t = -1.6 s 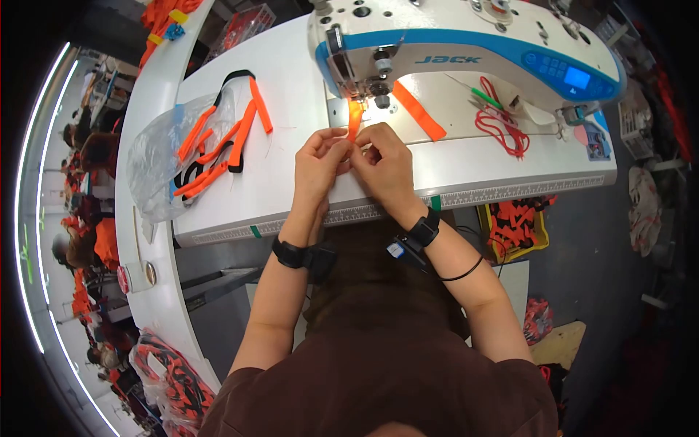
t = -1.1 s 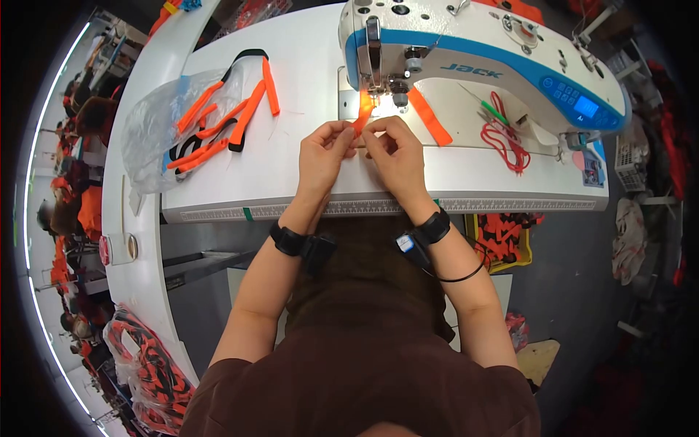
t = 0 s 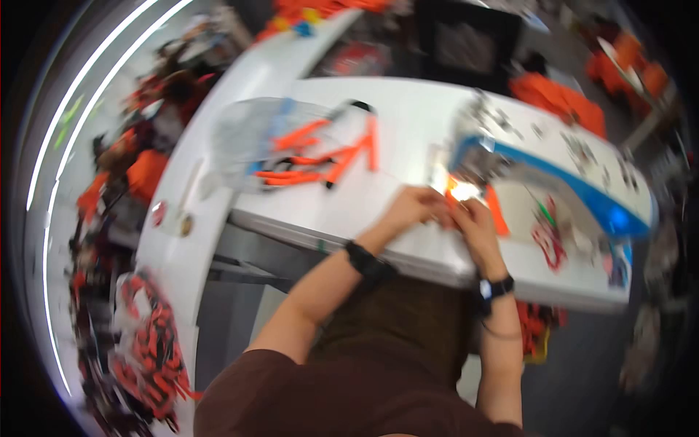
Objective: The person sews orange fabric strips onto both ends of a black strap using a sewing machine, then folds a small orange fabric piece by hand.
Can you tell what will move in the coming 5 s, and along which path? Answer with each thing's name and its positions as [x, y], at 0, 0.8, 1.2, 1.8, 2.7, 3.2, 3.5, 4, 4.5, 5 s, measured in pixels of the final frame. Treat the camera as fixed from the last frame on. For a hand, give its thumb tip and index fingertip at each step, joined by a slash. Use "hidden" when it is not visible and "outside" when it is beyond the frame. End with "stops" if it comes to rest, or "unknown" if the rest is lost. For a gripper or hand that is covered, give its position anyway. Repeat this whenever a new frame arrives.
left hand: [442, 207]/[444, 207] [451, 206]/[445, 198] [437, 202]/[440, 199] [439, 203]/[437, 199] [437, 202]/[438, 197] [431, 193]/[432, 192] [429, 192]/[431, 191] [436, 197]/[434, 191] [436, 198]/[437, 187] [438, 194]/[440, 190]
right hand: [453, 205]/[451, 211] [458, 202]/[458, 206] [446, 207]/[450, 208] [439, 208]/[445, 208] [444, 201]/[442, 199] [441, 205]/[444, 201] [441, 200]/[445, 198] [442, 198]/[444, 196] [447, 196]/[447, 186] [444, 199]/[444, 188]

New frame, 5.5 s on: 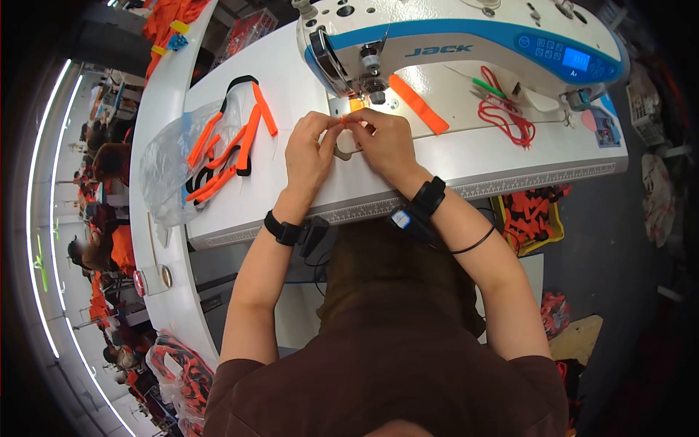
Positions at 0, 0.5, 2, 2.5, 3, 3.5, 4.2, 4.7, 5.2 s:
left hand: [339, 127]/[337, 122] [338, 126]/[336, 120] [337, 140]/[343, 123] [336, 130]/[335, 125] [334, 134]/[333, 123] [342, 133]/[338, 123] [351, 142]/[348, 135] [351, 150]/[352, 142] [356, 134]/[358, 116]
right hand: [350, 124]/[347, 121] [350, 121]/[346, 120] [350, 129]/[353, 122] [348, 130]/[349, 122] [352, 131]/[351, 123] [357, 131]/[354, 123] [368, 142]/[368, 135] [371, 151]/[365, 145] [372, 156]/[366, 149]

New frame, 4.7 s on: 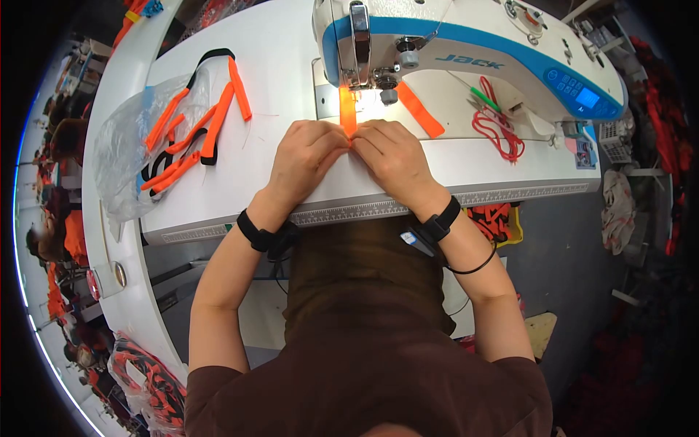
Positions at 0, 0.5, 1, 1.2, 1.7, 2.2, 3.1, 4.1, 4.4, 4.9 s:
black strap with orange fabric ends: [347, 111] [349, 114] [348, 111] [347, 110] [347, 110] [346, 105] [349, 99] stops
left hand: [339, 146]/[343, 139] [346, 129]/[350, 110] [342, 137]/[355, 113] [342, 137]/[356, 113] [346, 125]/[351, 108] [347, 113]/[340, 96] [346, 115]/[346, 102] [342, 112]/[340, 105] stops
right hand: [363, 151]/[359, 144] [363, 155]/[357, 148] [362, 155]/[357, 148] [361, 153]/[356, 146] [362, 143]/[356, 137] [363, 131]/[357, 127] [360, 112]/[364, 109] [358, 108]/[358, 103] stops

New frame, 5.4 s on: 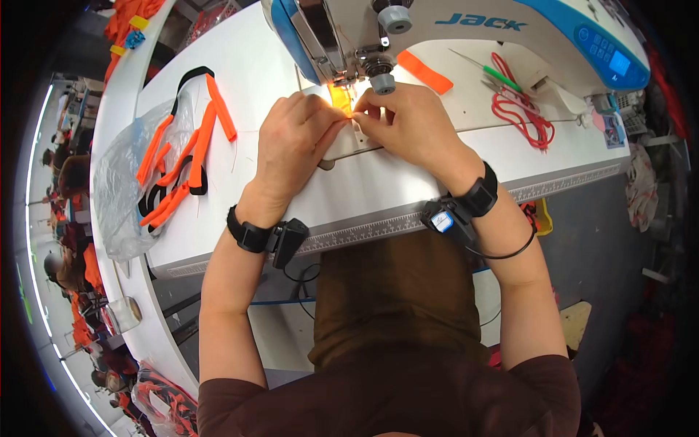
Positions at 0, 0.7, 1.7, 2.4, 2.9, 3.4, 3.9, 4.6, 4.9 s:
black strap with orange fabric ends: [341, 101] [342, 101] [340, 100] [338, 95] [334, 94] [334, 94] stops
left hand: [341, 122]/[339, 118] [337, 132]/[347, 121] [340, 122]/[346, 114] [338, 118]/[343, 109] [336, 114]/[339, 99] [341, 115]/[338, 95] stops
right hand: [363, 120]/[362, 114] [366, 127]/[370, 126] [374, 110]/[385, 113] stops

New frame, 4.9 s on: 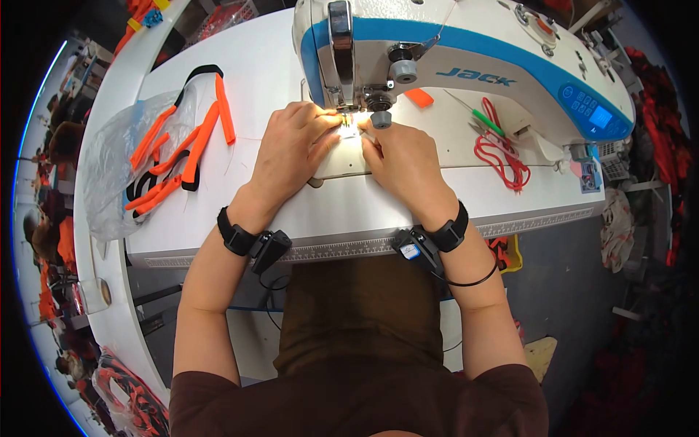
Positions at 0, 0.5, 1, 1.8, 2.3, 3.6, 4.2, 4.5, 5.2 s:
black strap with orange fabric ends: [332, 114] [339, 127] stops
left hand: [336, 136]/[340, 117] [322, 139]/[334, 132] [317, 140]/[328, 135] [330, 139]/[332, 129] [329, 141]/[332, 131] [338, 139]/[342, 134] stops
right hand: [368, 142]/[376, 141] [364, 144]/[366, 144] [357, 153]/[356, 147] [360, 154]/[355, 142] [361, 161]/[359, 147] [397, 131]/[385, 124] [390, 134]/[382, 128] [390, 132]/[384, 126] [383, 126]/[382, 126]

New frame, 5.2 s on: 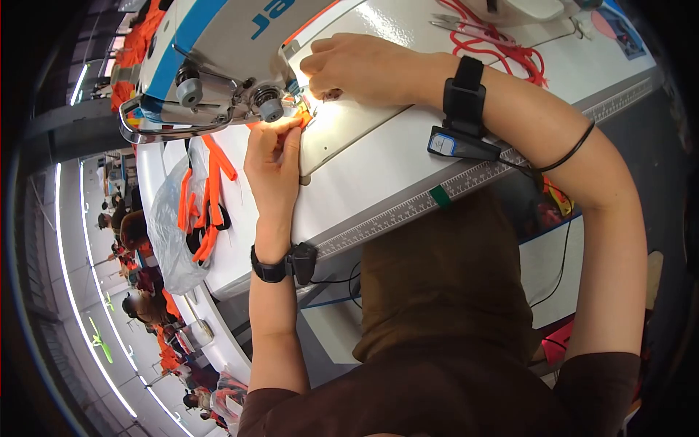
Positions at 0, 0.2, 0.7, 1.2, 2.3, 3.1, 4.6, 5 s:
black strap with orange fabric ends: [295, 119] [295, 116] [289, 121] [284, 121] [279, 120] [276, 118] [297, 141] [297, 142]
left hand: [298, 130]/[299, 123] [297, 135]/[303, 119] [297, 144]/[299, 122] [296, 144]/[295, 123] [292, 139]/[290, 120] [278, 135]/[283, 119] [299, 146]/[291, 127] [299, 148]/[287, 125]
right hand: [333, 93]/[334, 93] [334, 94]/[334, 92] [341, 74]/[334, 81] [337, 67]/[323, 74] [337, 68]/[324, 75] [351, 40]/[334, 42] [323, 153]/[297, 137] [321, 153]/[295, 138]

